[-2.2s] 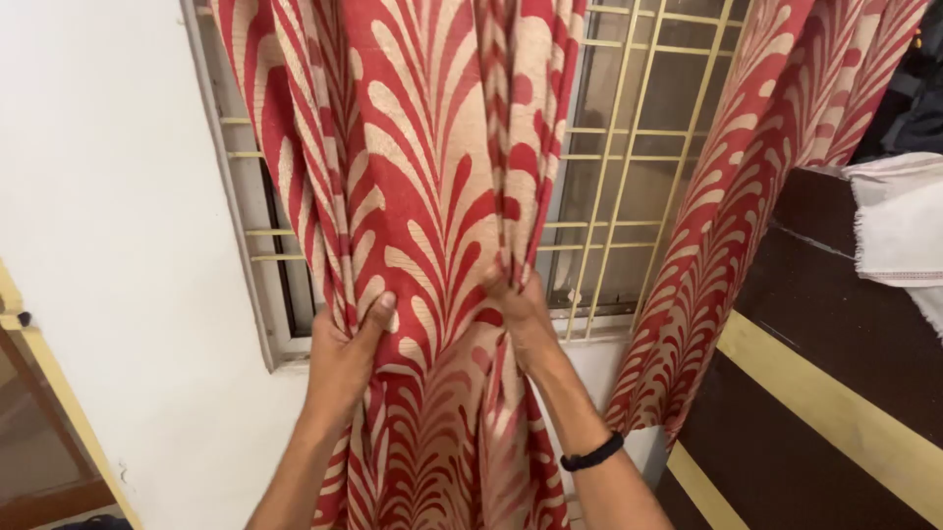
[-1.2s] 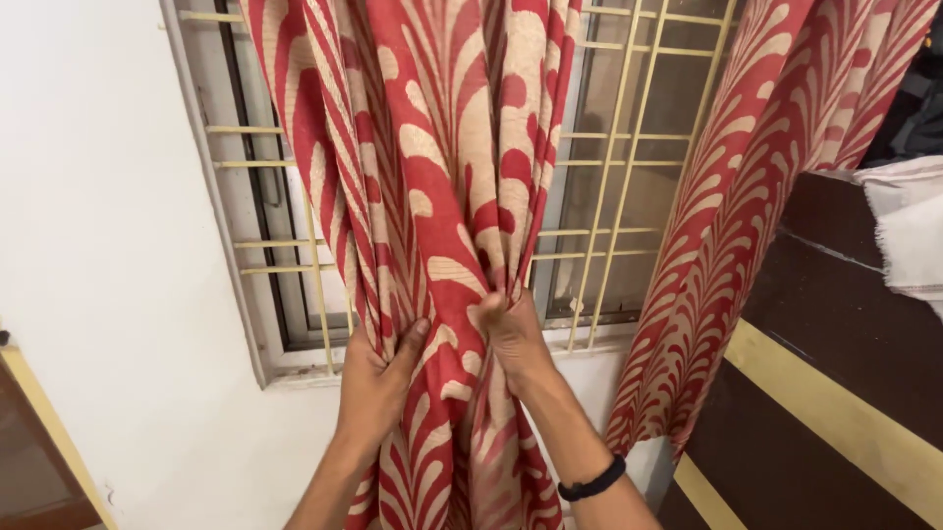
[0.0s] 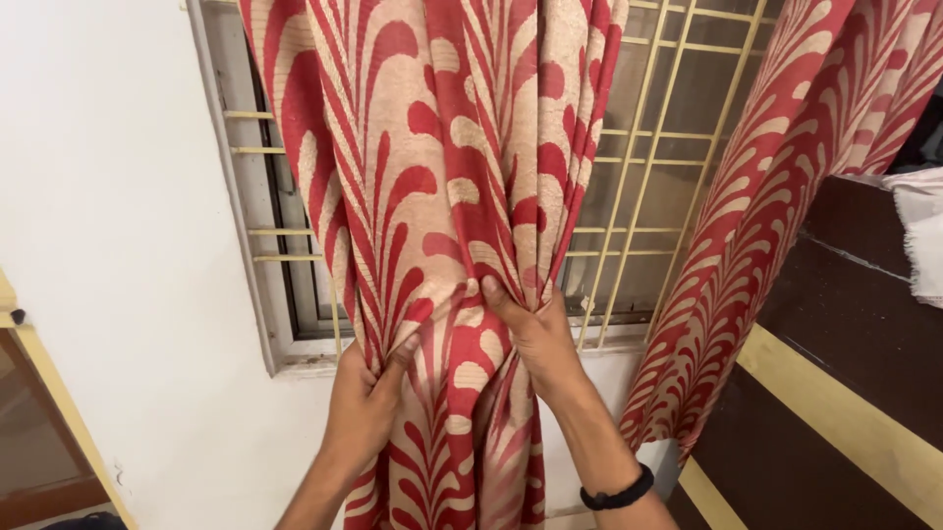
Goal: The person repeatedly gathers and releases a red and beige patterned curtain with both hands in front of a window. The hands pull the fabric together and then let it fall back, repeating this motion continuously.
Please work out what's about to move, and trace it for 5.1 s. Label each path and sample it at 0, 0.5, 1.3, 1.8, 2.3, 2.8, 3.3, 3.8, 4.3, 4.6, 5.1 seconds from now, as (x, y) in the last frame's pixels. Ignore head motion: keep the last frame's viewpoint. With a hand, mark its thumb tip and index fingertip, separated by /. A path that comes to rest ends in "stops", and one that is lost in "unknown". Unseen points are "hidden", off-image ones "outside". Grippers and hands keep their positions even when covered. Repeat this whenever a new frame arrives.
red and beige patterned curtain: (445, 253) (440, 252) (436, 255) (455, 253) (469, 254) (471, 254) (481, 255) (478, 253) (475, 228) (444, 252) (452, 246)
left hand: (412, 340)/(421, 347) (439, 333)/(433, 347) (423, 325)/(422, 324) (450, 341)/(453, 342) (451, 336)/(437, 301) (443, 322)/(443, 302) (458, 313)/(465, 305) (461, 356)/(445, 371) (435, 260)/(454, 275) (313, 262)/(334, 265) (407, 294)/(415, 310)
right hand: (486, 284)/(486, 258) (481, 287)/(480, 268) (473, 295)/(478, 260) (492, 285)/(490, 259) (501, 274)/(488, 252) (482, 283)/(488, 256) (470, 295)/(468, 270) (444, 285)/(444, 277) (462, 277)/(445, 272) (507, 261)/(499, 263) (482, 266)/(474, 264)

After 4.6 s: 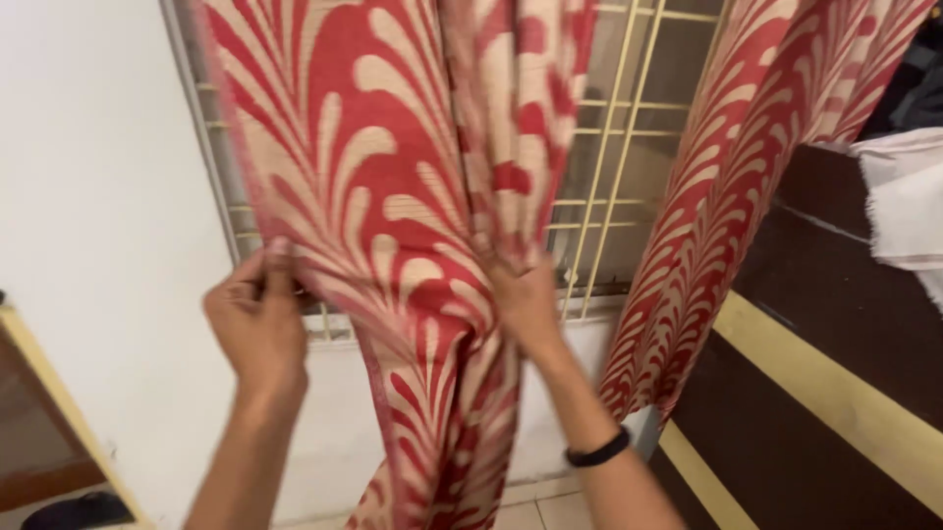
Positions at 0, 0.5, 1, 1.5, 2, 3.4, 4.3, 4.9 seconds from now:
left hand: (287, 240)/(310, 243) (382, 271)/(393, 287) (341, 262)/(359, 296) (298, 277)/(320, 285) (360, 252)/(346, 246) (348, 265)/(361, 271) (358, 258)/(376, 277) (405, 259)/(416, 260)
right hand: (483, 236)/(477, 239) (457, 242)/(451, 240) (475, 239)/(471, 244) (512, 234)/(508, 233) (456, 247)/(456, 230) (483, 232)/(484, 242) (490, 227)/(479, 233) (458, 233)/(449, 247)

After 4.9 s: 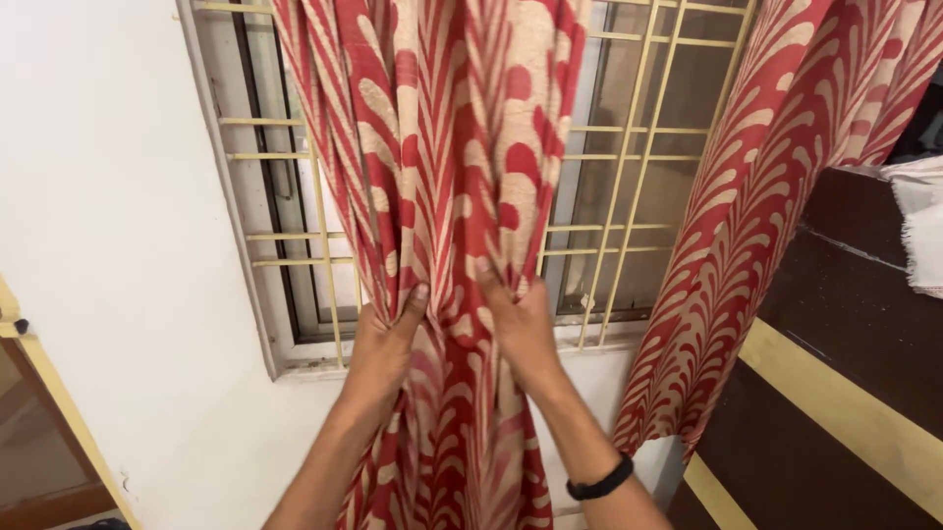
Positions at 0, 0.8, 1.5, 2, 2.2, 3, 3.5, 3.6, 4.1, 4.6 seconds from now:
red and beige patterned curtain: (449, 256) (444, 255) (450, 248) (448, 243) (459, 249) (450, 251) (437, 249) (434, 251) (450, 250) (447, 231)
left hand: (429, 289)/(439, 290) (395, 287)/(410, 292) (416, 280)/(418, 276) (394, 249)/(393, 233) (391, 251)/(395, 235) (380, 258)/(394, 257) (384, 258)/(393, 257) (354, 252)/(356, 238) (410, 262)/(416, 254) (379, 255)/(389, 252)
right hand: (481, 264)/(471, 276) (517, 259)/(512, 295) (510, 255)/(510, 259) (490, 245)/(500, 227) (520, 244)/(528, 222) (523, 247)/(524, 249) (510, 243)/(492, 257) (539, 237)/(516, 257) (507, 258)/(495, 289) (541, 245)/(523, 285)

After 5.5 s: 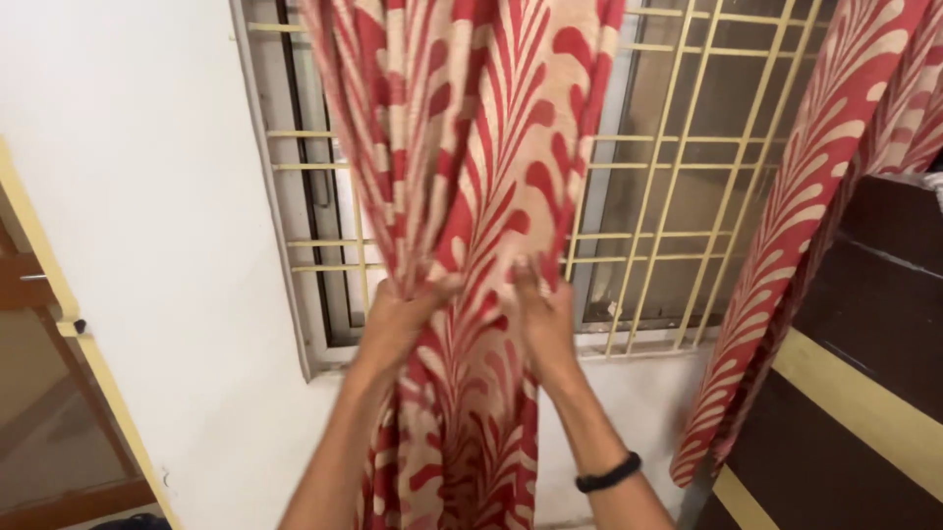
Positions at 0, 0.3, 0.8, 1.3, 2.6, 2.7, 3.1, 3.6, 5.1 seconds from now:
red and beige patterned curtain: (469, 262) (475, 265) (482, 261) (484, 260) (491, 261) (496, 263) (479, 261) (496, 262) (483, 267)
left hand: (458, 279)/(448, 274) (442, 276)/(449, 297) (419, 268)/(431, 264) (435, 268)/(449, 260) (475, 294)/(471, 312) (495, 286)/(496, 283) (423, 299)/(427, 292) (482, 296)/(484, 281) (425, 306)/(425, 335)
right hand: (522, 258)/(506, 290) (510, 275)/(497, 280) (619, 262)/(600, 266) (546, 250)/(531, 252) (532, 273)/(557, 254) (495, 285)/(501, 256) (567, 281)/(561, 271) (540, 263)/(524, 248) (550, 297)/(537, 283)

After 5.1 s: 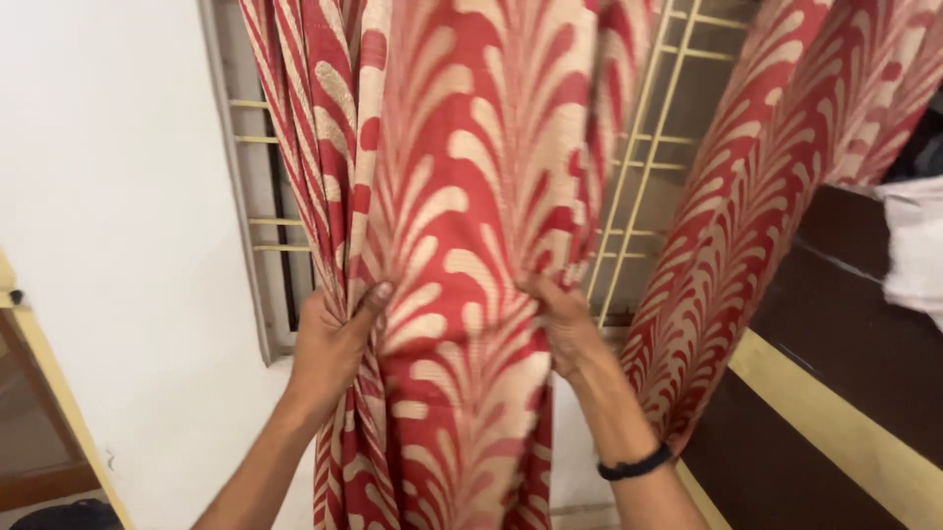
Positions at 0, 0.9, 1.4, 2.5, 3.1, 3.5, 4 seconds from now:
red and beige patterned curtain: (449, 250) (461, 246) (458, 246) (450, 242) (444, 244) (444, 243) (420, 243)
left hand: (388, 287)/(388, 317) (404, 295)/(409, 307) (394, 306)/(404, 316) (378, 327)/(384, 313) (413, 301)/(407, 277) (420, 329)/(424, 319) (371, 336)/(370, 349)
right hand: (515, 282)/(504, 270) (517, 278)/(553, 245) (519, 270)/(524, 249) (525, 271)/(540, 256) (520, 270)/(519, 255) (470, 278)/(479, 249) (486, 278)/(486, 262)

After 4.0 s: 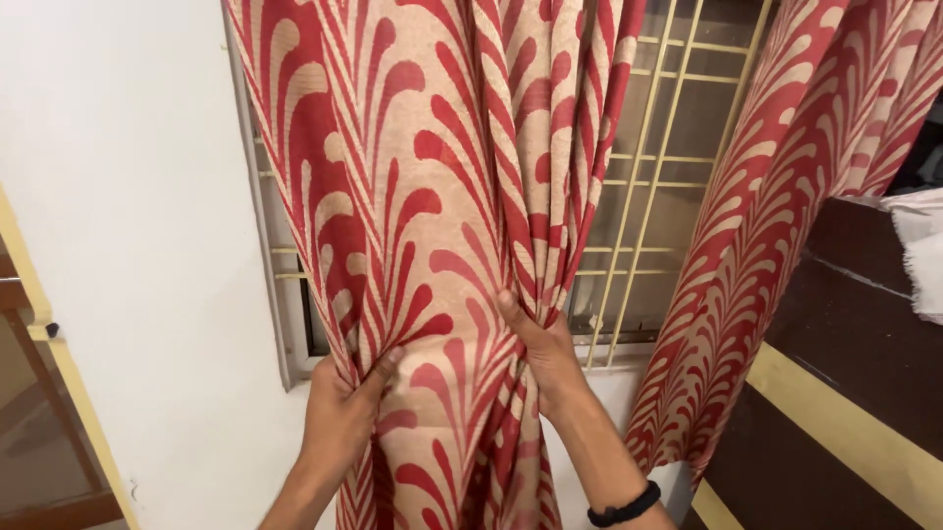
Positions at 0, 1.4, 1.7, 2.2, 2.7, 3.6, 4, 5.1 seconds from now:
red and beige patterned curtain: (439, 268) (464, 264) (455, 267) (456, 272) (439, 270) (449, 265) (460, 266) (472, 262)
left hand: (394, 359)/(393, 371) (421, 274)/(429, 280) (393, 314)/(420, 321) (408, 286)/(422, 299) (358, 290)/(359, 315) (372, 282)/(377, 276) (405, 294)/(414, 319) (382, 280)/(401, 289)
right hand: (504, 300)/(502, 284) (494, 298)/(488, 284) (496, 298)/(491, 278) (487, 308)/(481, 291) (499, 298)/(497, 284) (530, 286)/(518, 292) (506, 295)/(492, 291) (551, 289)/(541, 296)

